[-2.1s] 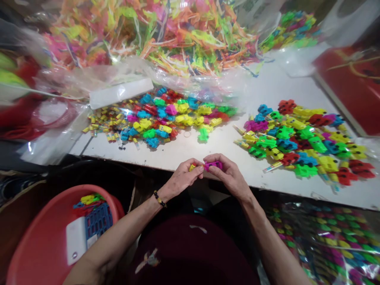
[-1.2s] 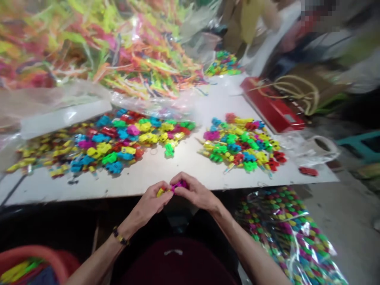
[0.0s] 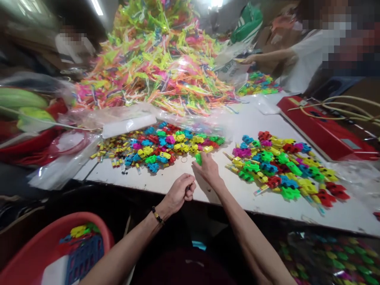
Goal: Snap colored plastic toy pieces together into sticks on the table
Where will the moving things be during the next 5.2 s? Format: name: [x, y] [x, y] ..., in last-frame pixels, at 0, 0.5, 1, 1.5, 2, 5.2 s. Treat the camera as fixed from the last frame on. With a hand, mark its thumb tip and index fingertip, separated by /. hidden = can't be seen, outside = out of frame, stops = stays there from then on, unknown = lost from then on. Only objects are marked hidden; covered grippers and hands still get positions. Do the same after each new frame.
green plastic toy piece: [199, 158] [203, 179] [204, 181] [203, 186] [203, 189] hidden
small yellow connector: hidden [190, 181] [194, 187] [194, 188] [192, 192] hidden
left hand: [197, 177]/[194, 181] [201, 180]/[198, 178] [195, 183]/[196, 187] [196, 190]/[193, 198] [197, 195]/[190, 201] [104, 159]/[104, 159]
right hand: [195, 163]/[199, 155] [202, 184]/[203, 173] [204, 181]/[203, 177] [200, 188]/[197, 184] [199, 190]/[196, 187] [201, 194]/[200, 191]

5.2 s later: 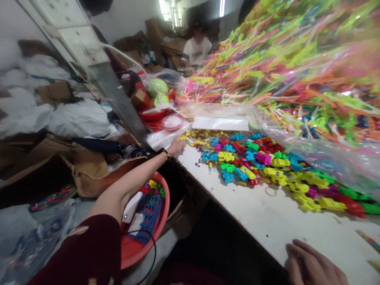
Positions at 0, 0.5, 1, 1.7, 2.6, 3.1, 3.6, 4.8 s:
handful of small yellow connectors: hidden hidden [207, 163] [247, 192] [268, 220] [275, 230] [275, 235] [274, 238]
yellow plastic toy piece: hidden hidden hidden hidden [309, 246] [336, 274] [326, 271] [306, 259]
right hand: [288, 257]/[286, 249] [290, 250]/[287, 244] [353, 206]/[362, 201] [315, 187]/[317, 180] [307, 252]/[305, 234] [334, 271]/[326, 255] [327, 267]/[313, 256] [304, 257]/[293, 249]

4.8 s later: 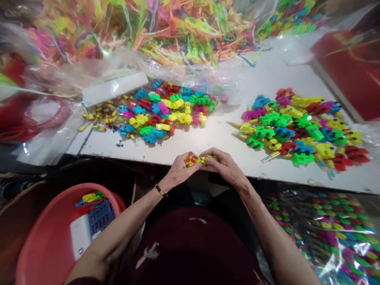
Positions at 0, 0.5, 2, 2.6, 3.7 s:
handful of small yellow connectors: [190, 160] [190, 158] [191, 150] [187, 152] [188, 154]
yellow plastic toy piece: hidden hidden [216, 151] [211, 152] [206, 151]
left hand: [203, 164]/[198, 164] [201, 161]/[194, 163] [207, 150]/[201, 151] [206, 154]/[199, 157] [201, 153]/[193, 157]
right hand: [204, 158]/[201, 157] [203, 157]/[200, 156] [213, 151]/[212, 147] [206, 154]/[203, 149] [199, 152]/[199, 150]

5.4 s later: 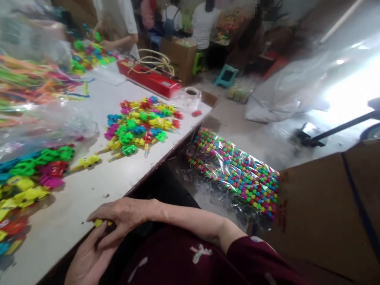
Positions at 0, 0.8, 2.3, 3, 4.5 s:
handful of small yellow connectors: hidden [57, 256] [72, 220] [69, 229] [50, 212]
red plastic toy piece: [56, 169] hidden [89, 196] [83, 204] hidden
magenta plastic toy piece: [52, 181] [52, 181] [52, 181] [52, 181] [47, 173]
right hand: [93, 249]/[83, 223] [81, 170]/[73, 168] [83, 204]/[86, 198] [80, 210]/[80, 203] [52, 180]/[56, 167]

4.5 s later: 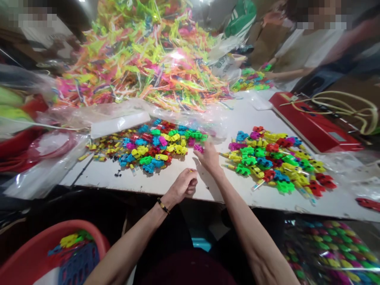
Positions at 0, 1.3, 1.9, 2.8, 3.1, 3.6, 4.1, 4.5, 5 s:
handful of small yellow connectors: [193, 172] [196, 186] [197, 192] [180, 170] [187, 173] [190, 175] [193, 183] stops
magenta plastic toy piece: [199, 147] [214, 185] [211, 188] [254, 156] stops
yellow plastic toy piece: hidden hidden hidden [192, 151] [200, 170] [200, 174] [204, 181] [202, 182] [202, 184]
left hand: [200, 171]/[194, 175] [207, 189]/[204, 189] [206, 194]/[203, 194] [187, 169]/[185, 172] [197, 174]/[193, 170] [198, 174]/[194, 177] [208, 187]/[201, 181] [205, 187]/[199, 182] [206, 190]/[197, 183]
right hand: [196, 152]/[202, 146] [209, 185]/[207, 181] [207, 188]/[207, 184] [187, 155]/[189, 150] [200, 173]/[201, 165] [209, 177]/[207, 165] [207, 180]/[204, 176] [205, 185]/[203, 178] [206, 182]/[201, 179]

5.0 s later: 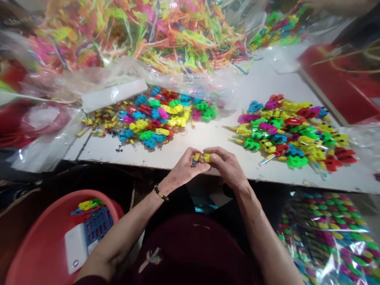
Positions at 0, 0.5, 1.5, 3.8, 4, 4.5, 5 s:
handful of small yellow connectors: [196, 157] [203, 165] hidden hidden hidden hidden hidden
yellow plastic toy piece: [207, 158] [219, 162] [224, 161] hidden hidden hidden hidden
blue plastic grid rack: [98, 226] [98, 226] hidden hidden [207, 157] [209, 155] [218, 157]
green toy on a stick: hidden hidden hidden hidden hidden [235, 148] [243, 136]
left hand: [212, 164]/[202, 157] [211, 166]/[209, 171] [225, 162]/[217, 170] unknown
right hand: [211, 156]/[206, 153] [218, 162]/[211, 158] [226, 162]/[221, 161] [232, 158]/[226, 158] [248, 145]/[241, 144] [246, 157]/[245, 156] [231, 148]/[235, 151]

